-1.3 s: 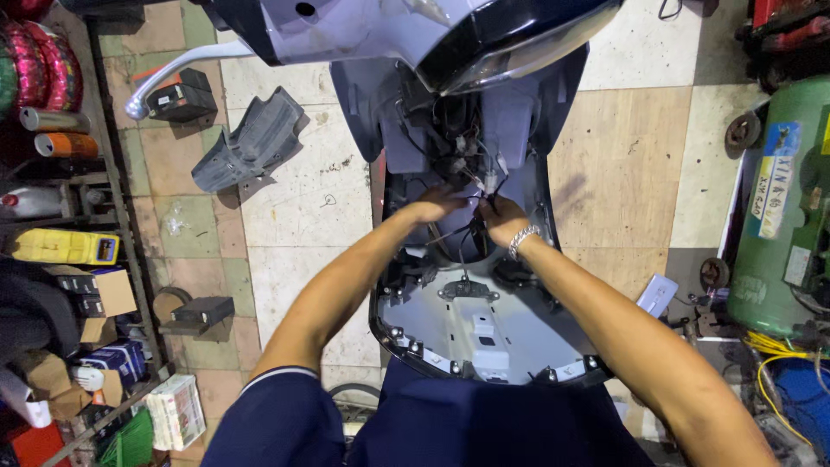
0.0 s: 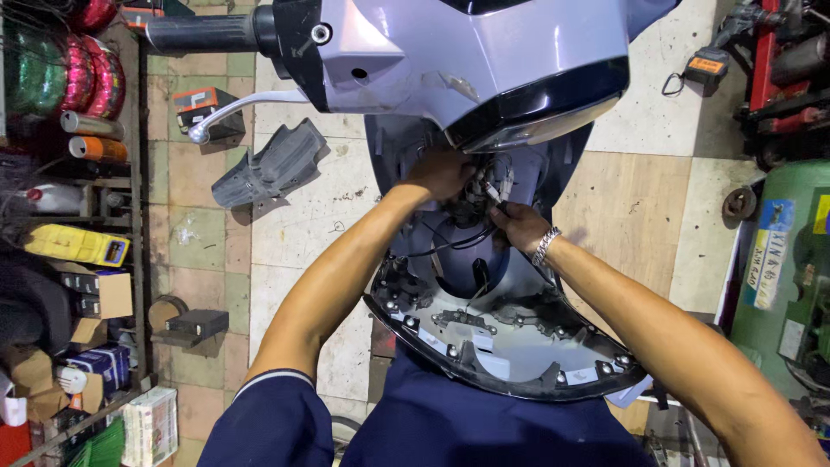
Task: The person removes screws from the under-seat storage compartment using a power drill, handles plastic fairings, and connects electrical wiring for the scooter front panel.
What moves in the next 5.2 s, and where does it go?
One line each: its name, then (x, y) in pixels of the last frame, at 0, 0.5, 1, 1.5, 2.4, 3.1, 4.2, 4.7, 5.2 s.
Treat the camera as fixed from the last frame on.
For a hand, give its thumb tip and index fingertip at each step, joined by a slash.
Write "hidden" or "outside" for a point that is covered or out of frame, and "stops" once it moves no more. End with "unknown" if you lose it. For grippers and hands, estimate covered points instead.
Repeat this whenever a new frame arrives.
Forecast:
lavender scooter front panel: (490, 340) (501, 286) (492, 240) (505, 223) (472, 210) (476, 191) stops
black wire bundle with connectors: (477, 201) (478, 183) (472, 181) hidden hidden hidden hidden hidden hidden
left hand: (472, 169)/(468, 164) (459, 162)/(456, 164) (443, 158)/(451, 158) (387, 179)/(401, 198) (345, 143)/(370, 163) (357, 101)/(370, 116) (471, 201)/(471, 177) (467, 190)/(463, 176) (475, 250)/(464, 238)
right hand: (490, 208)/(490, 222) (492, 171)/(503, 185) (502, 152)/(496, 149) (524, 154)/(519, 155) (596, 155)/(595, 140) (606, 116)/(582, 130) (601, 131)/(607, 128) (579, 160)/(596, 152) (566, 175)/(582, 171)

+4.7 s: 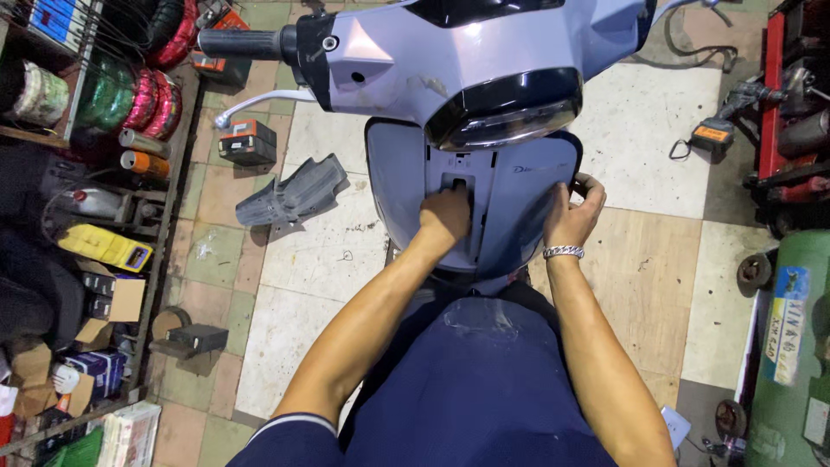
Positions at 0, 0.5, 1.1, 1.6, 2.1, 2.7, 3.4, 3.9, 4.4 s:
left hand: (459, 208)/(457, 196) (460, 262)/(451, 250) (454, 243)/(439, 215) (472, 210)/(468, 199) (466, 207)/(463, 198) (462, 196)/(461, 196) (461, 196)/(460, 189) (466, 206)/(463, 196) (460, 202)/(458, 199)
right hand: (562, 181)/(579, 176) (548, 193)/(563, 189) (481, 234)/(483, 230) (478, 246)/(478, 237) (474, 244)/(473, 236) (473, 249)/(469, 239) (470, 256)/(466, 246) stops

